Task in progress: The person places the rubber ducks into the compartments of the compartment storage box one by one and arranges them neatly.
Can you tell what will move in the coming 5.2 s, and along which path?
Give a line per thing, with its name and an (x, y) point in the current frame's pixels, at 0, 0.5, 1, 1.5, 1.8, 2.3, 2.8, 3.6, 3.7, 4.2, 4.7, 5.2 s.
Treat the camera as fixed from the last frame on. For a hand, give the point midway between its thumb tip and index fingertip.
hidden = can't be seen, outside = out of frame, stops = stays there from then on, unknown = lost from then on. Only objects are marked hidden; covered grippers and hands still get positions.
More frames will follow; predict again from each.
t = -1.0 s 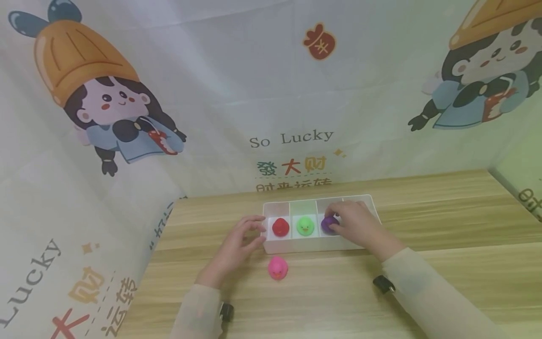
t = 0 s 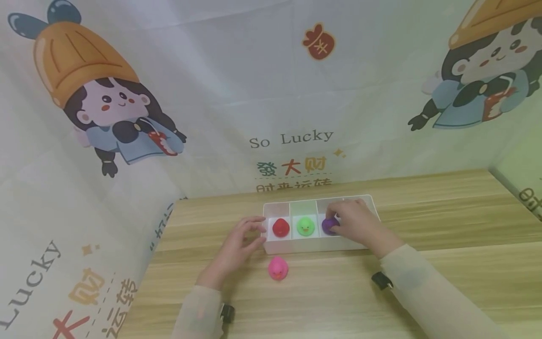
right hand: (318, 221) (318, 220) (317, 218) (310, 217) (305, 220) (297, 232) (288, 242) (269, 256) (268, 257) (268, 259) stops

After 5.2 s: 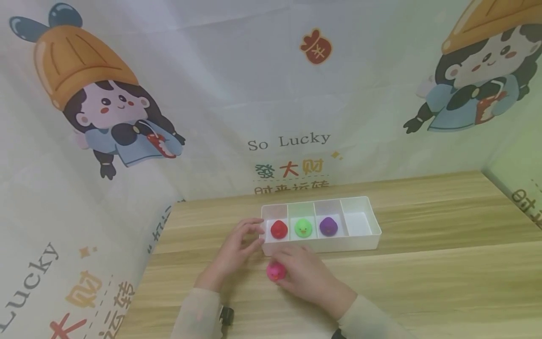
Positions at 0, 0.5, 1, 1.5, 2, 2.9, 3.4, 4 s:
pink rubber duck: (276, 271) (276, 271) (281, 270) (285, 269) (296, 259) (322, 240) (338, 231) (355, 223)
right hand: (267, 263) (267, 262) (269, 262) (274, 262) (283, 255) (311, 234) (327, 228) (342, 221)

